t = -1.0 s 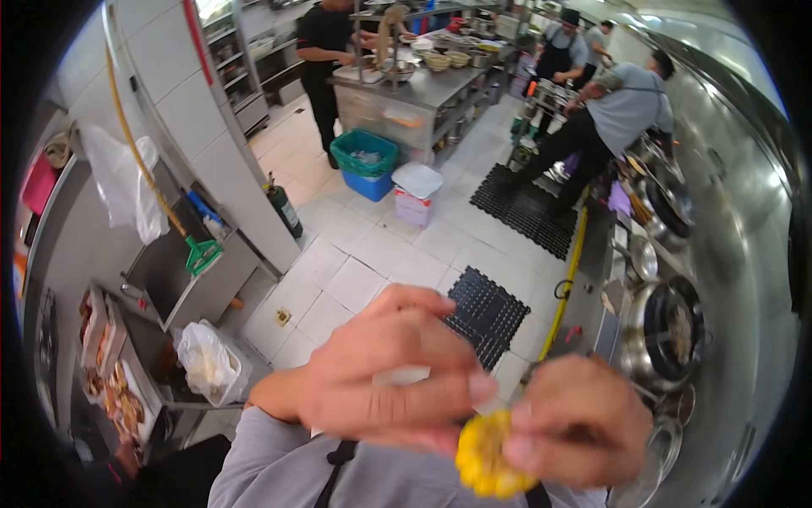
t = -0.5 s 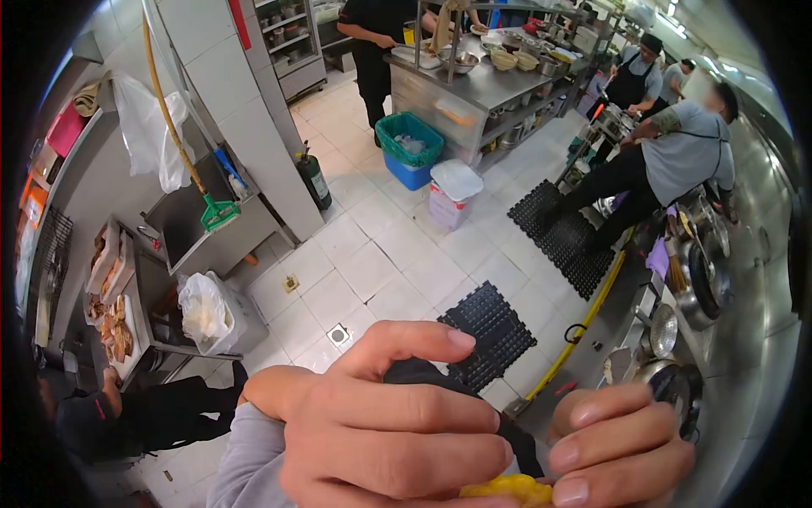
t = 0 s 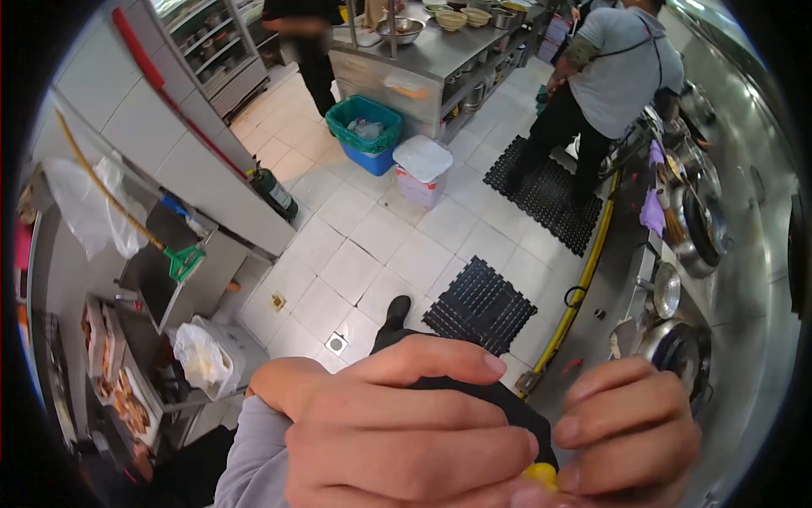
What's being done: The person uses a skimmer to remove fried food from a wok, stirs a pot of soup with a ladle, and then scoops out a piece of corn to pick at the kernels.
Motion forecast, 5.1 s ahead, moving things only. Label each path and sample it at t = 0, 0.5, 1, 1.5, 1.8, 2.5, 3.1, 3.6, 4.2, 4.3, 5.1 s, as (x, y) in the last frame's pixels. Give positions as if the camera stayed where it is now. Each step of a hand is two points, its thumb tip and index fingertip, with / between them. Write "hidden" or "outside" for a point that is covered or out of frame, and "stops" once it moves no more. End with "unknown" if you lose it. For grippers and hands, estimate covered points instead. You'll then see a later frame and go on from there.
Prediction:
yellow corn cob piece: (540, 478) (404, 191) (460, 200) (510, 215) (466, 185) (301, 102) (267, 122) (295, 145) (274, 181) (269, 189) (264, 354)
left hand: (498, 503)/(515, 483) (397, 177)/(414, 183) (460, 201)/(470, 189) (494, 202)/(497, 183) (452, 187)/(452, 184) (296, 105)/(301, 100) (267, 127)/(263, 124) (294, 148)/(294, 147) (274, 186)/(272, 182) (269, 194)/(267, 190) (267, 356)/(262, 354)
right hand: (538, 487)/(542, 502) (416, 198)/(416, 181) (487, 219)/(487, 215) (515, 203)/(508, 200) (464, 188)/(458, 168) (317, 94)/(307, 88) (318, 83)/(304, 88) (366, 95)/(364, 102) (333, 125)/(328, 136) (326, 131)/(322, 142) (263, 279)/(265, 280)

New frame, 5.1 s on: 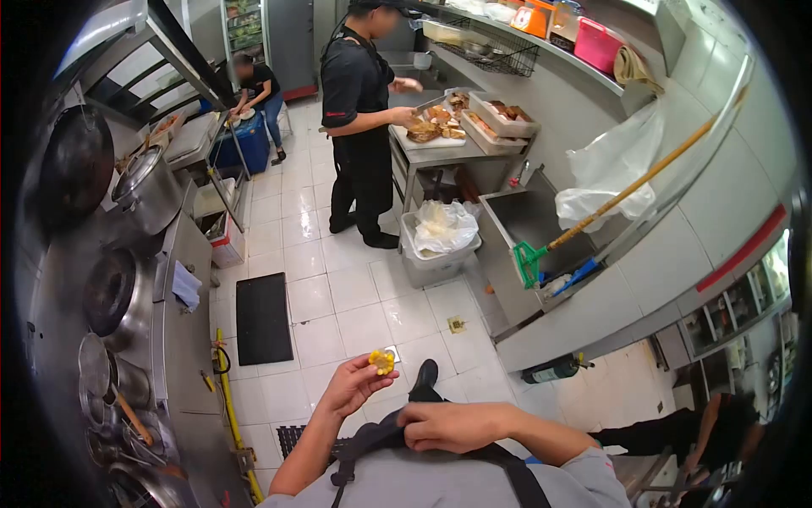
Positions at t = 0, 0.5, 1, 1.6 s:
yellow corn cob piece: (382, 362) (424, 241) (468, 157) (415, 66)
left hand: (377, 367)/(385, 356) (422, 249)/(419, 233) (453, 159)/(454, 143) (415, 68)/(412, 63)
right hand: (421, 444)/(422, 441) (524, 233)/(518, 218) (472, 168)/(469, 149) (415, 73)/(419, 61)

